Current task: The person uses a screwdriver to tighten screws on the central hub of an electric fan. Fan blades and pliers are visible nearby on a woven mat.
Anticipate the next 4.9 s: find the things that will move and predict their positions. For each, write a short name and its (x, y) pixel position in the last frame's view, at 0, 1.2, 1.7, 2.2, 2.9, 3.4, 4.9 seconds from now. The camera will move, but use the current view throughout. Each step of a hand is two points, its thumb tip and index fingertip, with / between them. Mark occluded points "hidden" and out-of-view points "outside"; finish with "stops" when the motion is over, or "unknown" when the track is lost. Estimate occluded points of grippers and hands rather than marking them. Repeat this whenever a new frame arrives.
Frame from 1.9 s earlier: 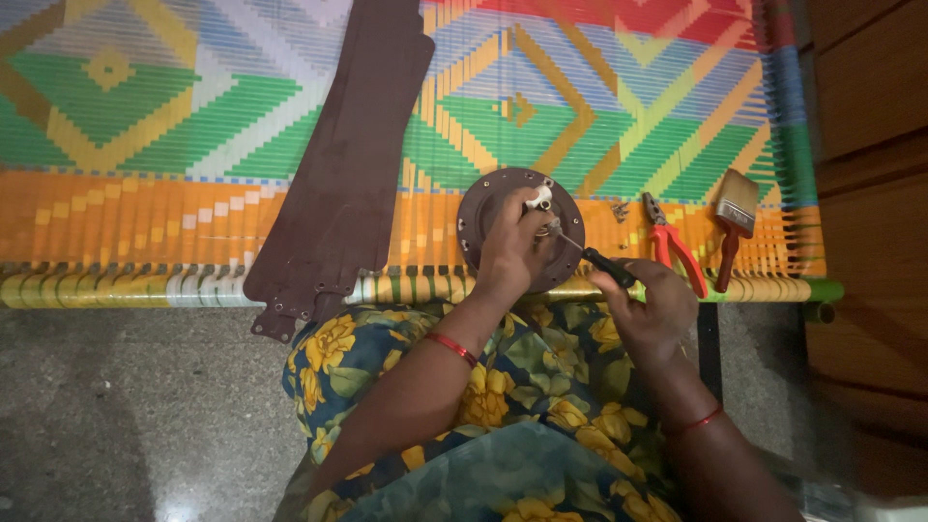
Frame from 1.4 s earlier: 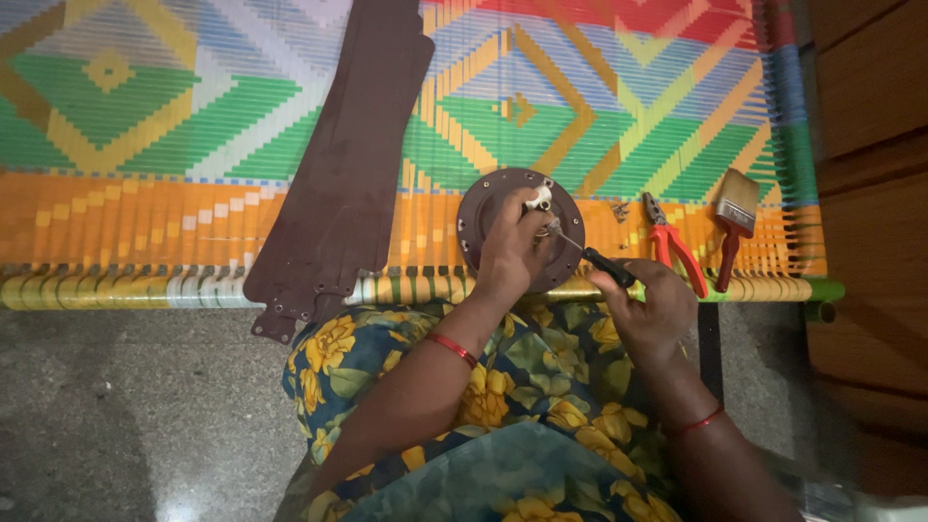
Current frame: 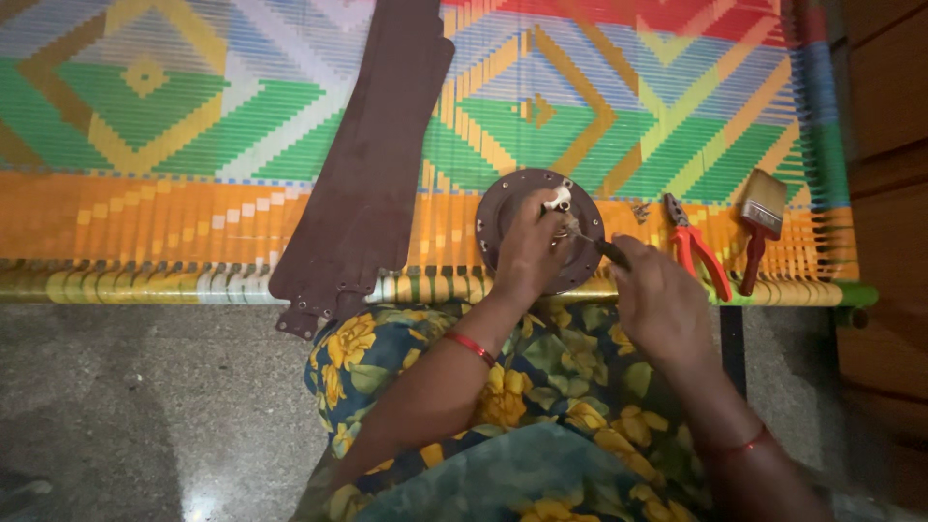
right hand: (614, 269)/(622, 239) (613, 263)/(604, 229) (610, 259)/(611, 214) (589, 267)/(593, 226) (614, 262)/(604, 226) (593, 265)/(587, 228) (588, 246)/(605, 207)

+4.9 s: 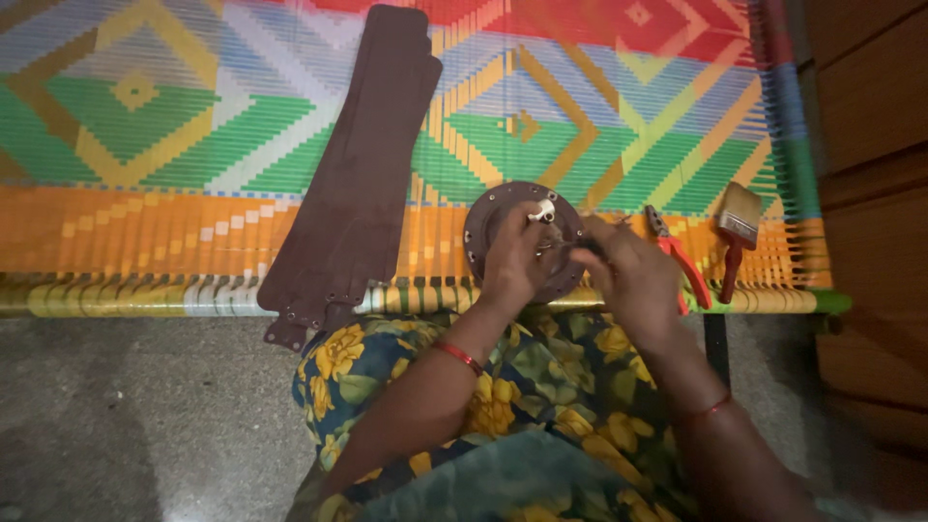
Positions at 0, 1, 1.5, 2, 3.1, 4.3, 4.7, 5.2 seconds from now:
black-handled screwdriver: (587, 245) (583, 249) (584, 251) (588, 263) (584, 265) (583, 276) stops
right hand: (573, 256)/(588, 218) (593, 270)/(587, 239) (597, 269)/(590, 231) (585, 277)/(598, 258) (587, 278)/(585, 251) (581, 302)/(599, 290) (588, 305)/(585, 286) (576, 288)/(594, 283)

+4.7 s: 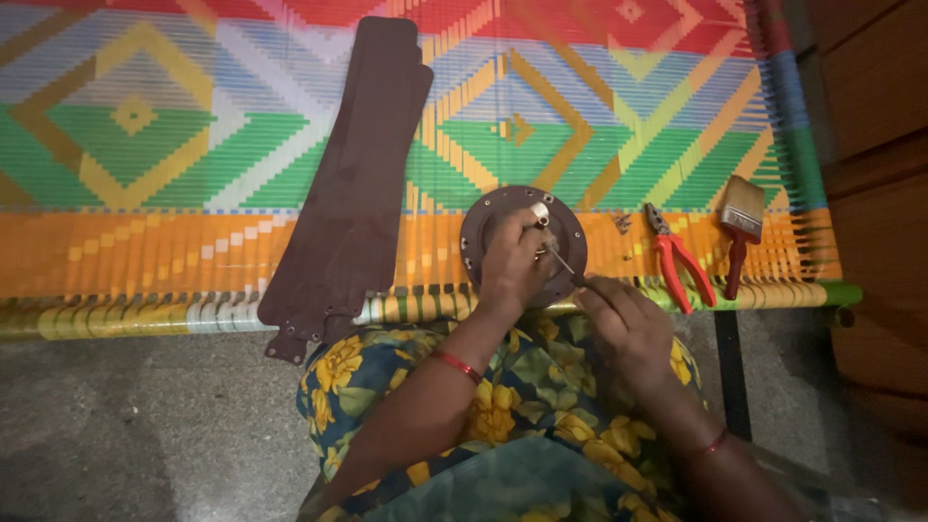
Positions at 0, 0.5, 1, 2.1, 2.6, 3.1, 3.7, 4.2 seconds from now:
right hand: (586, 308)/(581, 290) (573, 291)/(592, 286) (570, 304)/(588, 288) (561, 309)/(576, 304) (563, 310)/(580, 297) (586, 314)/(579, 281) (601, 281)/(595, 272) (599, 296)/(588, 285)

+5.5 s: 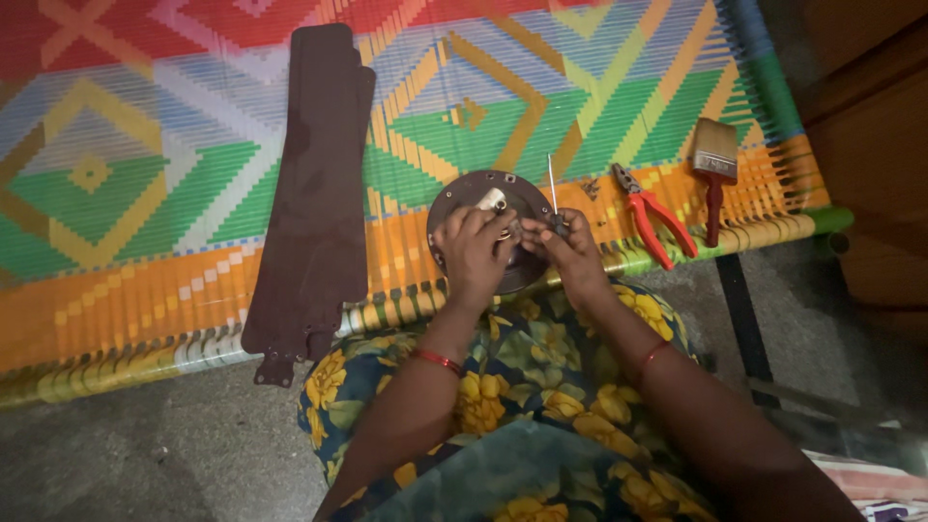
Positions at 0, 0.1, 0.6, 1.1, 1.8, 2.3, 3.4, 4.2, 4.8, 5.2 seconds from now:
black-handled screwdriver: (557, 216) (556, 216) (554, 214) (554, 211) (551, 212) (548, 218) (541, 261) (535, 259) stops
right hand: (547, 231)/(551, 214) (546, 231)/(550, 215) (546, 230)/(549, 214) (547, 224)/(545, 213) (544, 227)/(544, 213) (541, 232)/(540, 217) (550, 289)/(545, 259) (550, 288)/(541, 261) (551, 280)/(547, 267) (541, 284)/(541, 272)

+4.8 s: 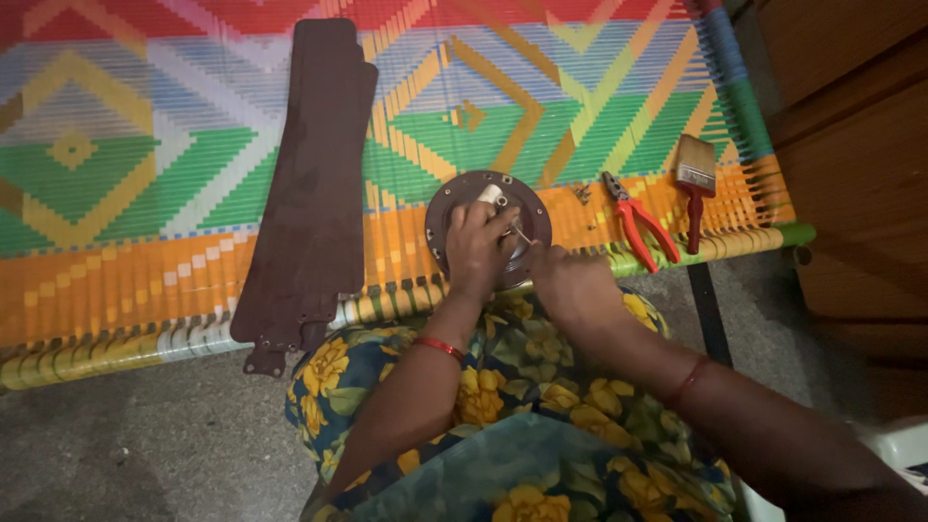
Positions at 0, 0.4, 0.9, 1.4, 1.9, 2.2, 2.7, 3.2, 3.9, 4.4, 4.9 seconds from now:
black-handled screwdriver: (536, 249) (533, 249) (541, 248) (561, 255) (553, 257) (551, 252) (550, 250) (547, 249) (538, 250) (543, 260) (563, 259)
right hand: (552, 273)/(548, 260) (542, 277)/(542, 266) (538, 253)/(553, 264) (575, 292)/(567, 251) (564, 280)/(556, 257) (568, 278)/(557, 254) (561, 275)/(555, 252) (562, 275)/(553, 253) (555, 275)/(550, 263) (542, 263)/(546, 263) (577, 285)/(569, 258)

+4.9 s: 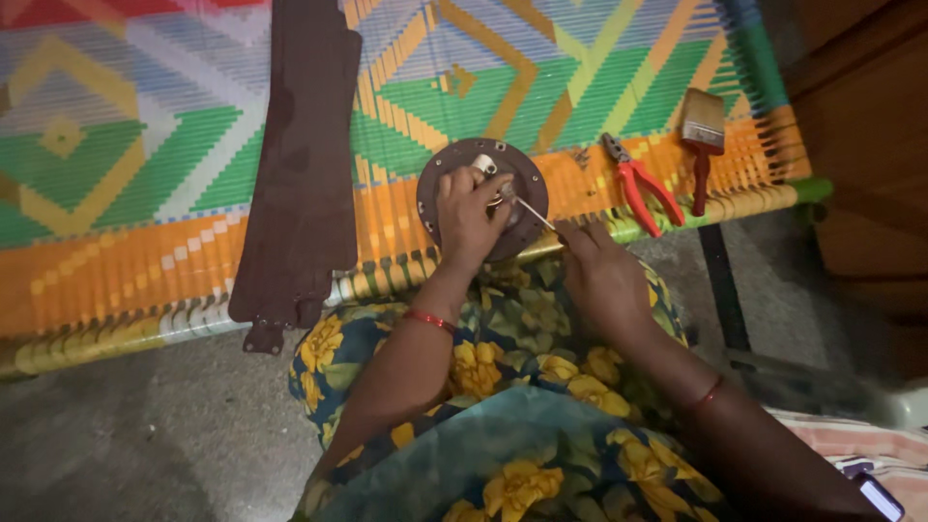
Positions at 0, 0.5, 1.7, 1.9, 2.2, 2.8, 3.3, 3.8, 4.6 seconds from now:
black-handled screwdriver: (555, 229) (542, 222) (537, 219) (534, 221) (527, 221) (532, 225) (543, 233) (535, 224) (534, 224)
right hand: (570, 255)/(561, 227) (562, 257)/(546, 225) (557, 255)/(540, 221) (553, 258)/(540, 229) (548, 257)/(540, 232) (536, 235)/(538, 231) (549, 250)/(550, 225) (554, 250)/(542, 225) (537, 232)/(544, 233)

